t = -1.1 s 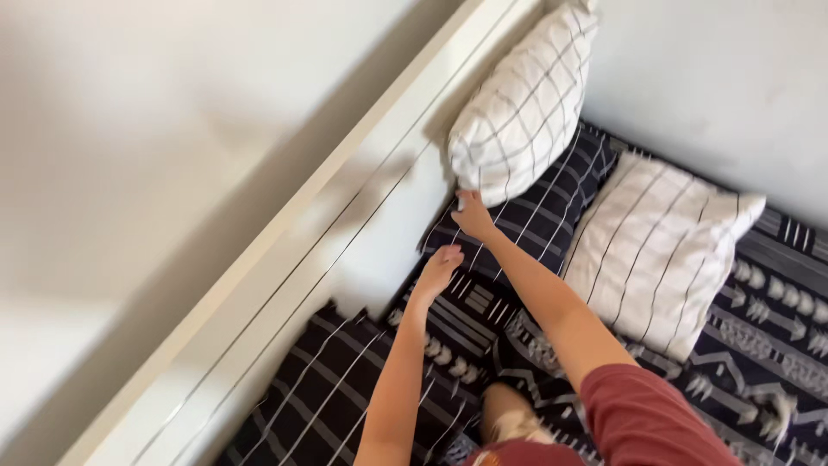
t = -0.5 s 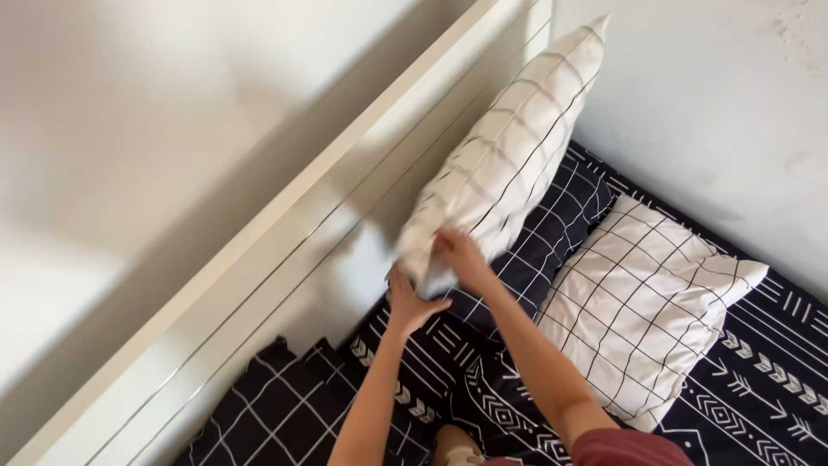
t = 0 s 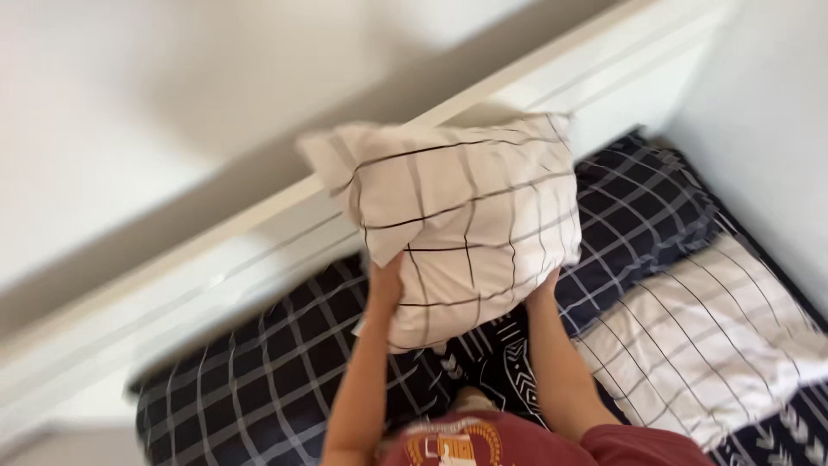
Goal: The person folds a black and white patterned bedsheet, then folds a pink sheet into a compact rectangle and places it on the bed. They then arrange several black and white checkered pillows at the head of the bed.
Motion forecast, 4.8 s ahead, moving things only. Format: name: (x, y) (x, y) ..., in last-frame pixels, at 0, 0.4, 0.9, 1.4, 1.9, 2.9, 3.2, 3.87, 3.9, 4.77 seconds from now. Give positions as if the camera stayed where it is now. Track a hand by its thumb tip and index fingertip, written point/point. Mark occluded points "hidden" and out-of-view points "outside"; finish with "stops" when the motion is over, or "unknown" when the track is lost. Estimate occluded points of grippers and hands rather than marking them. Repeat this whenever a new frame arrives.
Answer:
white checkered pillow: (463, 223) (305, 297) (299, 372) (305, 403) (328, 419) (278, 436) (258, 439) (280, 304) stops
black tribal-patterned pillow: (515, 362) (515, 362) (515, 362) (515, 362) (515, 362) (515, 362) (515, 362) (515, 362) (515, 362) (660, 423)
left hand: (392, 258)/(381, 249) (100, 420)/(126, 407) outside/(161, 462) outside outside outside outside (257, 402)/(222, 386) (255, 400)/(220, 384) (522, 404)/(501, 369)
right hand: (526, 251)/(530, 249) (472, 307)/(471, 298) (417, 278)/(425, 279) (413, 306)/(431, 311) (404, 296)/(403, 307) (398, 322)/(415, 324) (377, 323)/(389, 309) (336, 371)/(335, 335) (347, 368)/(349, 332) outside

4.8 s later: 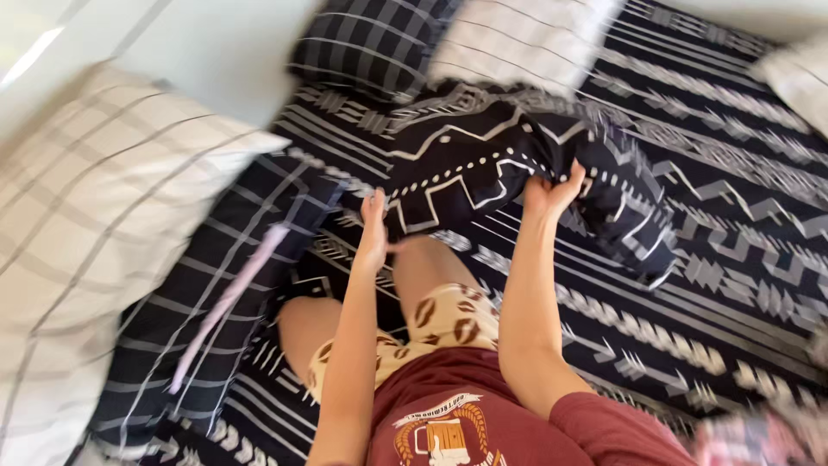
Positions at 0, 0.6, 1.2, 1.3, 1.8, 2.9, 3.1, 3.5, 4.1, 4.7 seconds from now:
white checkered pillow: (524, 39) (524, 39) (524, 39) (524, 39) (524, 39) (531, 74) (517, 110) (470, 42) (427, 77) (451, 84)
black checkered pillow: (369, 39) (369, 39) (369, 39) (369, 39) (411, 141) (707, 159) stops
black tribal-patterned pillow: (530, 168) (724, 206) stops
left hand: (382, 193)/(369, 190) (502, 167)/(502, 158) (377, 131)/(379, 149) (374, 113)/(379, 132) (416, 212)/(428, 210) (433, 181)/(445, 189) (402, 179)/(403, 178) (344, 149)/(325, 143) (387, 193)/(379, 215) (418, 201)/(400, 185)
right hand: (574, 160)/(567, 146) (601, 227)/(591, 218) (439, 165)/(434, 162) (434, 165)/(428, 163) (470, 143)/(462, 143) (514, 186)/(511, 185) (537, 209)/(538, 186) (532, 40)/(511, 35) (500, 125)/(495, 128) (522, 150)/(518, 148)

